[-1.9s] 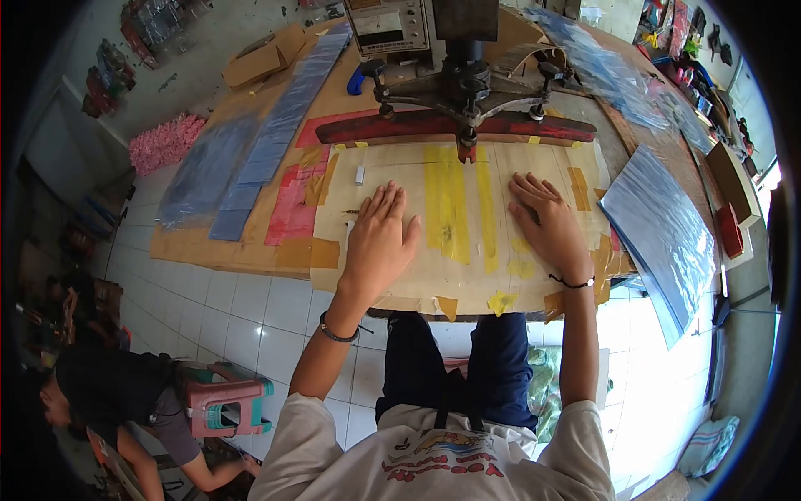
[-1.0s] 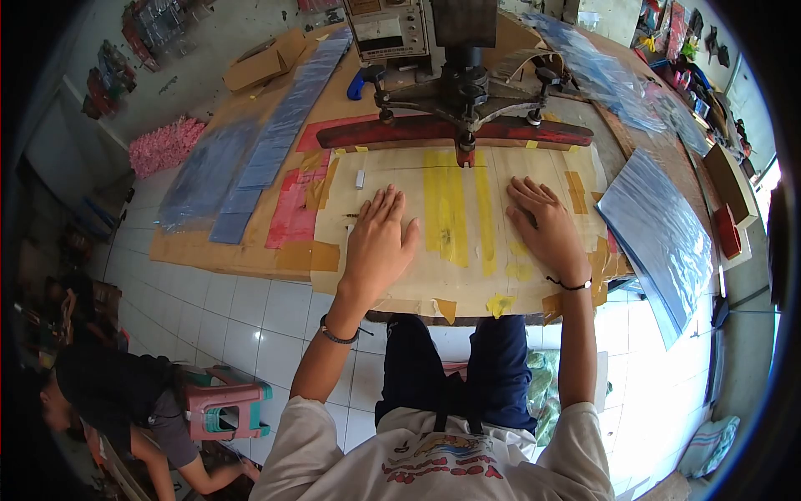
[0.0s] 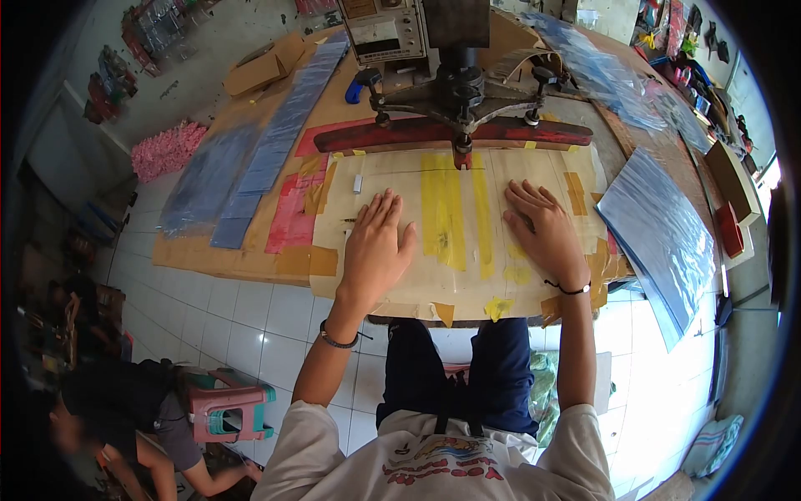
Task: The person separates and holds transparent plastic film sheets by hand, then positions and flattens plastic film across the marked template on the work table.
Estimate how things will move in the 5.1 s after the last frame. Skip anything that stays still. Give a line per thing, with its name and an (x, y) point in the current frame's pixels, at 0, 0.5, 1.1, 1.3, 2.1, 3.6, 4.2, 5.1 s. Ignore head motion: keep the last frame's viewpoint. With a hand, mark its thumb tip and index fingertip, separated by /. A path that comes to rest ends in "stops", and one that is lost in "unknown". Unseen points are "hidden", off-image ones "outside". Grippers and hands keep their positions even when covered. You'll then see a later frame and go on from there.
transparent plastic film sheet: (461, 223) (457, 231) (462, 238) (462, 239) (457, 238) (474, 293) (472, 284) (483, 255)
right hand: (514, 214)/(512, 192) (515, 212)/(512, 191) (516, 214)/(511, 203) (516, 216)/(511, 204) (508, 222)/(504, 202) (558, 269)/(559, 251) (550, 285)/(553, 263) (561, 224)/(560, 216)

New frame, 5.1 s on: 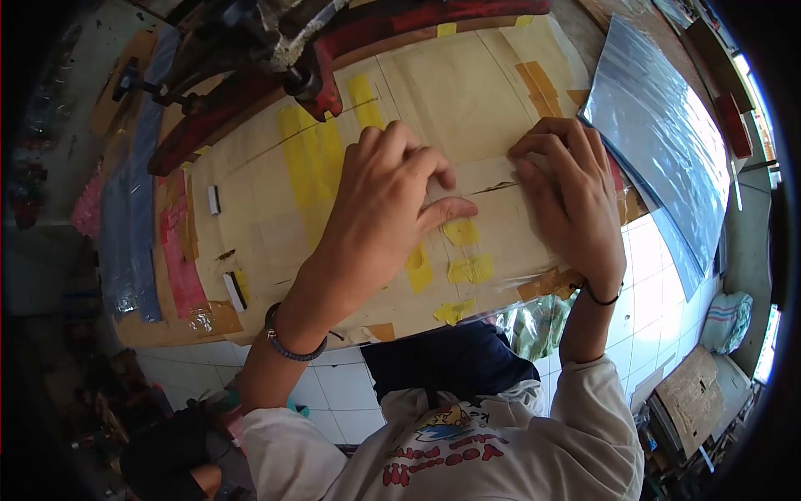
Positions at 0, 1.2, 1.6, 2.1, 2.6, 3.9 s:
transparent plastic film sheet: (407, 257) (402, 267) (401, 270) (395, 275) (398, 277) (420, 269)
left hand: (463, 210)/(441, 161) (471, 181)/(479, 164) (478, 184)/(479, 146) (449, 229)/(479, 166) (426, 249)/(466, 178) (452, 215)/(444, 210)
right hand: (532, 167)/(527, 151) (536, 177)/(538, 150) (554, 192)/(562, 157) (560, 191)/(573, 174) (566, 190)/(582, 183) (545, 219)/(530, 204)

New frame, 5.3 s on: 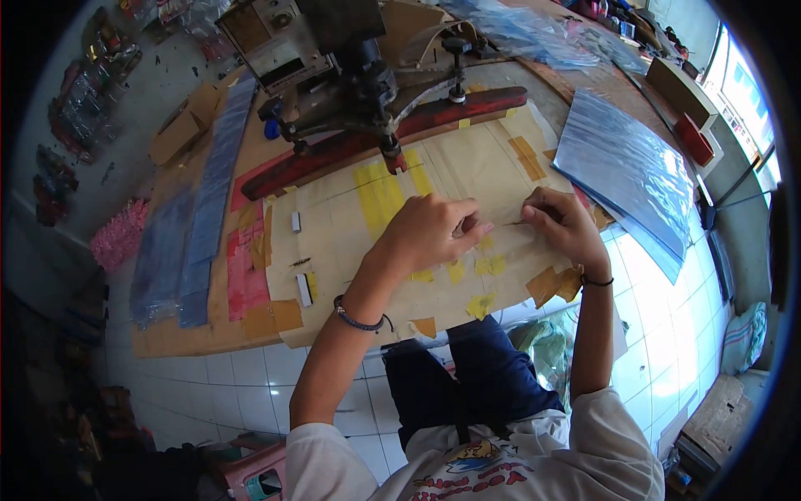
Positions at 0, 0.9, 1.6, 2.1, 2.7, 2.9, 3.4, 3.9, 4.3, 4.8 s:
transparent plastic film sheet: (423, 269) (490, 261) (204, 355) (92, 310) (164, 258) (167, 260) (166, 260) (163, 257) (157, 262) (157, 261)
left hand: (487, 229)/(464, 227) (494, 245)/(472, 242) (181, 323)/(201, 320) (76, 328)/(72, 310) (143, 307)/(139, 295) (149, 312)/(143, 293) (152, 316)/(144, 293) (148, 310)/(143, 301) (154, 296)/(146, 291) (148, 294)/(142, 295)
right hand: (525, 213)/(524, 213) (617, 231)/(605, 234) (608, 282)/(599, 292) (616, 267)/(609, 275) (591, 214)/(478, 214) (471, 226)/(465, 191) (429, 162)/(431, 135) (430, 166)/(434, 139) (445, 191)/(433, 174) (446, 208)/(464, 207)

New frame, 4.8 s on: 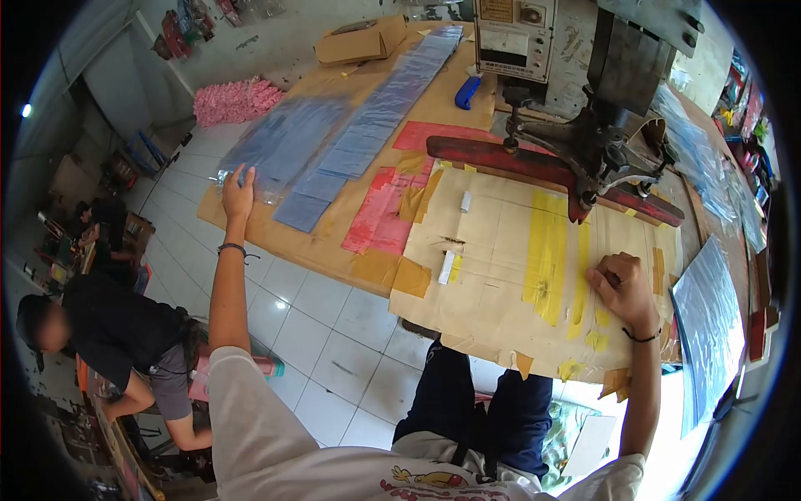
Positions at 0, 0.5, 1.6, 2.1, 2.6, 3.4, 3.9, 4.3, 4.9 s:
left hand: (253, 168)/(243, 165) (256, 172)/(250, 166) (254, 172)/(247, 166) (252, 172)/(248, 165) (252, 173)/(248, 166) (252, 172)/(248, 167) (252, 173)/(247, 167) (252, 172)/(247, 167) (255, 158)/(248, 147)
right hand: (594, 275)/(606, 282) (596, 274)/(604, 281) (693, 292)/(687, 282) (692, 292)/(690, 288) (693, 293)/(691, 290) (693, 292)/(691, 289) (693, 292)/(691, 289) (693, 292)/(691, 290) (722, 299)/(718, 295)

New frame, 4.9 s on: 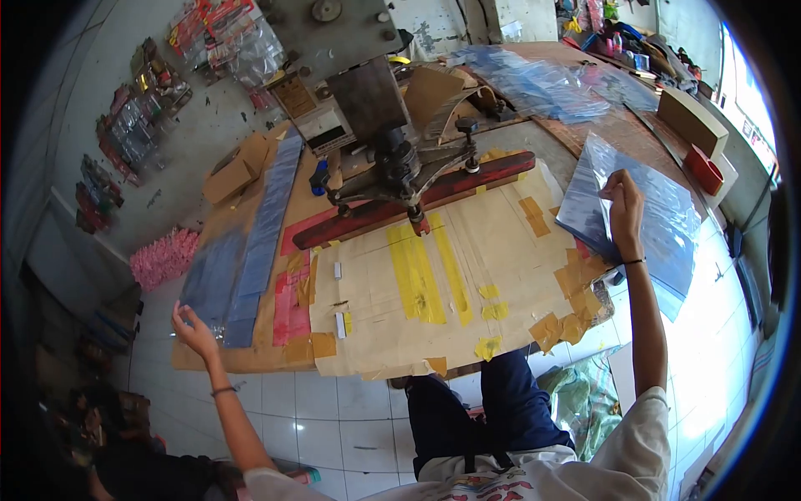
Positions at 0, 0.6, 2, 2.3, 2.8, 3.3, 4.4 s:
transparent plastic film sheet: (632, 210) (669, 131) (484, 359) (464, 394) (434, 379) (457, 390) (439, 317)
left hand: (190, 307)/(183, 301) (612, 299)/(609, 245) (428, 367)/(418, 340) (410, 395)/(406, 361) (401, 396)/(419, 375) (367, 393)/(351, 364) (393, 300)/(364, 272)
right hand: (615, 186)/(610, 186) (708, 125)/(700, 117) (535, 336)/(533, 298) (535, 317)/(529, 283) (523, 364)/(533, 333) (579, 326)/(578, 317) (503, 263)/(496, 257)

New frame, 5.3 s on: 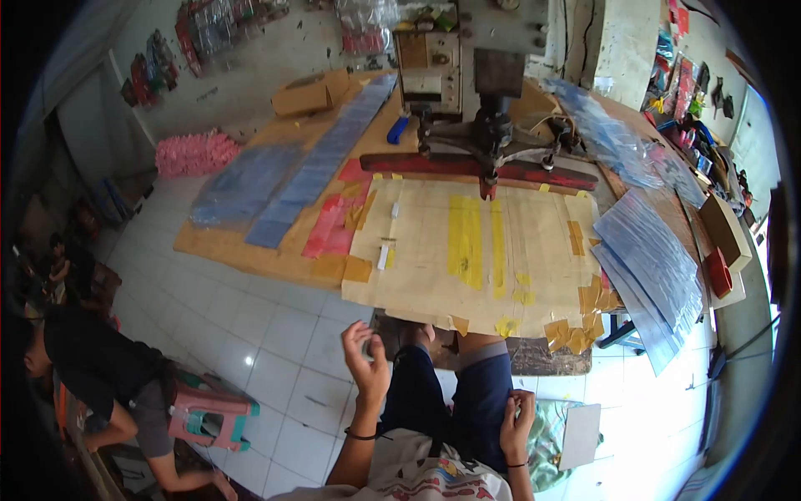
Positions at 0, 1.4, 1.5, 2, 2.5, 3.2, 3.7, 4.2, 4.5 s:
transparent plastic film sheet: (451, 338) (468, 326) (468, 321) (472, 297) stops
left hand: (376, 337)/(363, 323) (412, 312)/(423, 328) (411, 313)/(425, 323) (409, 306)/(418, 310) (421, 326)/(437, 325) (442, 300)/(426, 258) (441, 294)/(422, 257) (442, 295)/(419, 259) unknown
right hand: (517, 396)/(518, 394) (544, 341)/(525, 364) (554, 347)/(536, 373) (547, 310)/(552, 290) (549, 280)/(550, 263) (540, 282)/(540, 261) stops

